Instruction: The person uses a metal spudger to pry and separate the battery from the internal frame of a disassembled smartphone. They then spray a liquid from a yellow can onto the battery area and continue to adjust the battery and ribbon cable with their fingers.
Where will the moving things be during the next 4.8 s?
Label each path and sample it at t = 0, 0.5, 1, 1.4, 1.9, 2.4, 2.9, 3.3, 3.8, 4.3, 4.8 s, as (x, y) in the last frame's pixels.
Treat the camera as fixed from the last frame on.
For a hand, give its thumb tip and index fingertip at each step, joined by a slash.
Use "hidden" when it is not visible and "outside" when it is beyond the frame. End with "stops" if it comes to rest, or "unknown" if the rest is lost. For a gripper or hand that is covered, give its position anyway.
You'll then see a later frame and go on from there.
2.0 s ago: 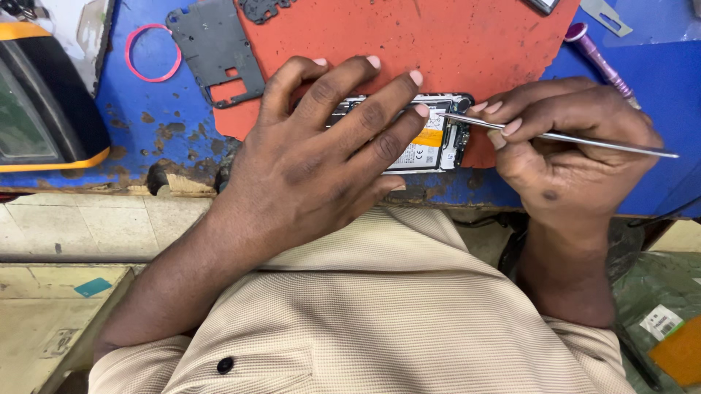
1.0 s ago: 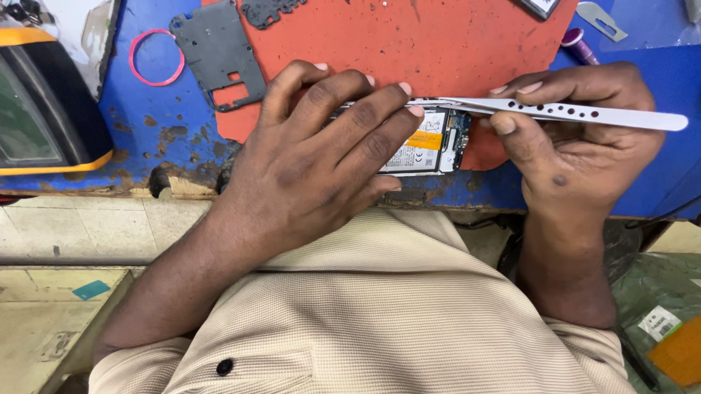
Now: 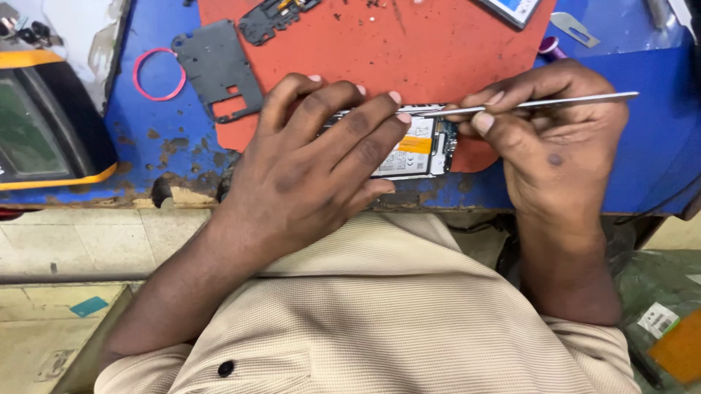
metal tweezers: (526, 105) (529, 109) (536, 108) (540, 107) (538, 119) (526, 138) (525, 148) (522, 155) (514, 164) (519, 176) (561, 183)
left hand: (386, 191)/(400, 117) (391, 198)/(401, 124) (391, 197)/(401, 123) (391, 196)/(398, 128) (393, 199)/(398, 127) (391, 198)/(399, 130) (392, 193)/(391, 136) (393, 194)/(392, 136) (390, 194)/(393, 134) (388, 200)/(397, 135) (372, 254)/(340, 221)
right hand: (489, 110)/(510, 98) (491, 115)/(513, 105) (489, 109)/(518, 101) (493, 110)/(521, 100) (486, 126)/(519, 113) (485, 149)/(504, 135) (483, 162)/(502, 144) (480, 168)/(497, 153) (473, 175)/(489, 163) (472, 183)/(493, 172) (532, 182)/(563, 163)

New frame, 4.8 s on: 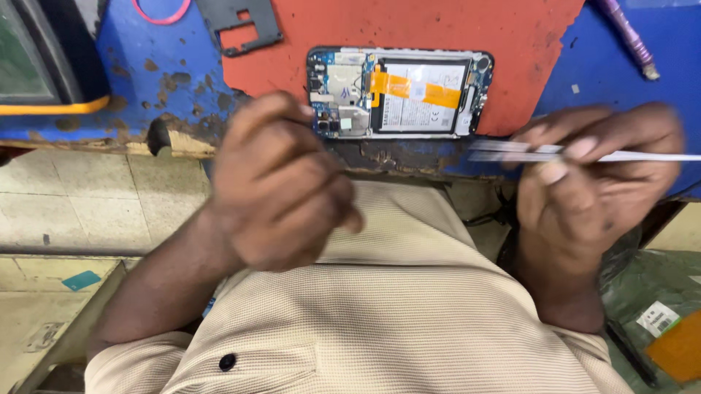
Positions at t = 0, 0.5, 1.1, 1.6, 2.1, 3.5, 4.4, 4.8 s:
metal tweezers: (592, 155) (619, 111) (588, 94) (581, 101) (578, 94) (570, 125) (581, 104) (583, 110)
left hand: (376, 225)/(341, 188) (270, 213)/(269, 193) (271, 190)/(274, 189) (350, 137)/(358, 127) (355, 144)/(381, 117) (393, 133)/(420, 96) (398, 156)/(421, 90) (399, 155)/(422, 89)
right hand: (558, 154)/(595, 134) (582, 112)/(608, 105) (524, 89)/(574, 86) (519, 101)/(578, 92) (524, 96)/(582, 89) (514, 106)/(569, 103) (520, 96)/(570, 93) (517, 92)/(572, 90)

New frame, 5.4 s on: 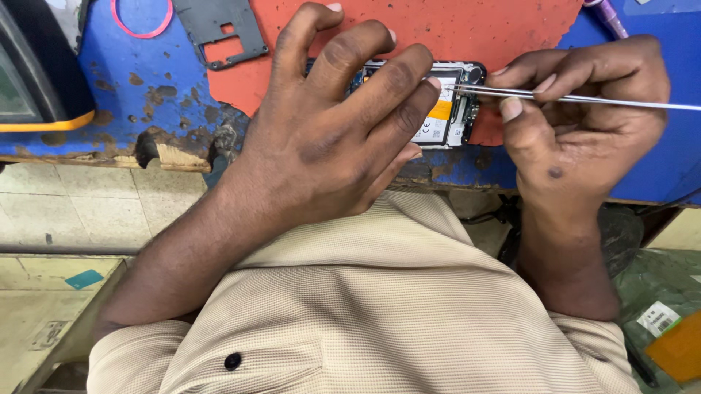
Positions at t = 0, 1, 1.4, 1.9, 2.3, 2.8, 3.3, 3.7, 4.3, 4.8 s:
metal tweezers: (576, 98) (579, 101) (576, 101) (553, 115) (549, 116) (549, 118) (546, 120) (541, 124) (545, 137) (538, 143)
left hand: (394, 157)/(412, 92) (403, 157)/(416, 91) (406, 154)/(422, 91) (413, 153)/(425, 91) (404, 157)/(423, 85) (396, 149)/(425, 94) stops
right hand: (510, 85)/(561, 91) (510, 89)/(560, 81) (517, 99)/(559, 90) (500, 113)/(536, 112) (495, 115)/(533, 111) (493, 112)/(531, 109) (492, 119)/(526, 114) (487, 124)/(525, 119) (483, 134)/(525, 127) (490, 138)/(534, 127)

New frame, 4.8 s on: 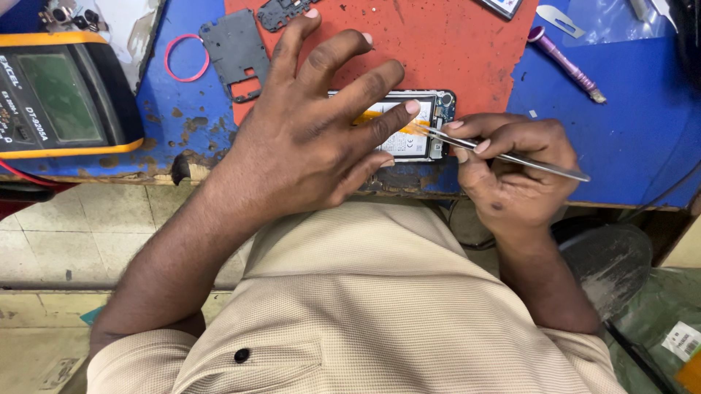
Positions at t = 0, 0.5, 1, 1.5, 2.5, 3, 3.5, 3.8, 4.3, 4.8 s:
metal tweezers: (502, 154) (495, 164) (495, 172) (487, 175) (477, 184) (474, 185) (483, 189) (478, 184) stops
left hand: (383, 164)/(402, 114) (384, 164)/(401, 115) (385, 164)/(402, 116) (379, 160)/(402, 115) (408, 116)/(418, 93) (412, 124)/(425, 92) (408, 127)/(426, 90) (407, 129)/(425, 94) (403, 135)/(422, 95) (406, 129)/(424, 96)
right hand: (463, 151)/(497, 142) (456, 151)/(487, 153) (452, 160)/(483, 159) (448, 169)/(475, 164) (445, 166)/(462, 172) (442, 169)/(461, 175) (440, 181)/(472, 177) (436, 162)/(460, 174) (438, 166)/(469, 167) (440, 182)/(467, 175)

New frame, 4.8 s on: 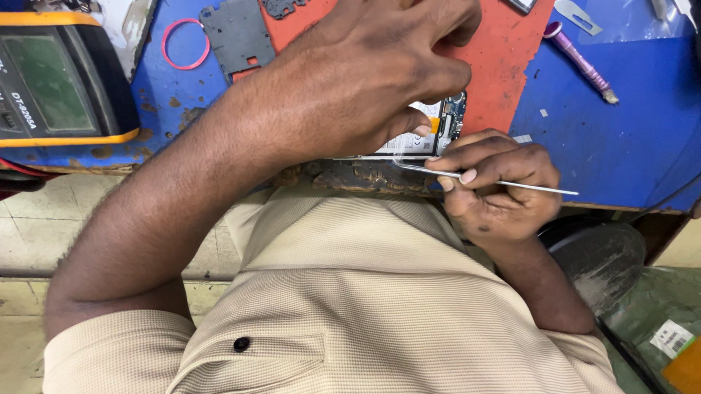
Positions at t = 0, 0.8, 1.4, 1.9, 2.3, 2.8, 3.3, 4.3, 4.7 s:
opened smartphone with battery: (391, 124) (392, 122) (391, 121) (389, 121) (389, 119) (389, 118) (391, 117) (376, 108) (362, 99)
metal tweezers: (489, 181) (491, 182) (486, 186) (484, 193) (429, 210) (427, 218) (431, 221) (688, 125) outside
left hand: (416, 124)/(438, 90) (419, 138)/(446, 81) (416, 131)/(425, 83) (415, 134)/(430, 80) (418, 136)/(430, 81) (413, 136)/(436, 75) (413, 136)/(436, 73) (398, 119)/(423, 73) (250, 116)/(293, 97)
right hand: (448, 179)/(476, 173) (450, 178)/(479, 172) (445, 185)/(476, 177) (447, 202)/(472, 188) (400, 180)/(413, 162) (401, 170)/(405, 160) (400, 177)/(401, 165) (608, 118)/(671, 106) (664, 118)/(699, 116)

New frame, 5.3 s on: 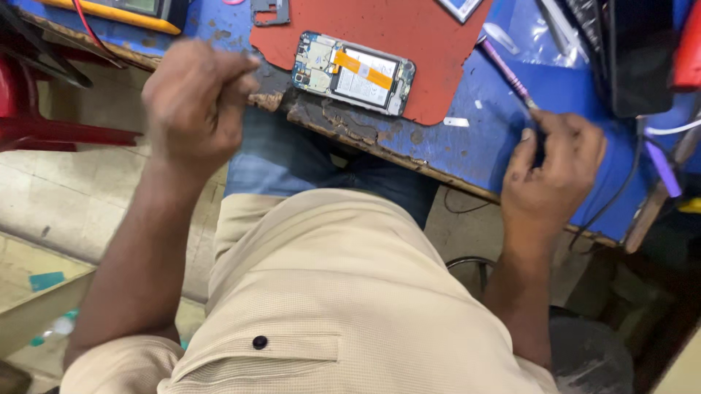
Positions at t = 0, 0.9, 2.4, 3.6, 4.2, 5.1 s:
opened smartphone with battery: (353, 73) (353, 73) (335, 5) outside outside outside
metal tweezers: (544, 123) (545, 62) stops
left hand: (248, 74)/(245, 67) outside outside outside (300, 6)/outside (305, 24)/outside
right hand: (531, 143)/(536, 122) (374, 111)/(397, 8) outside outside outside outside

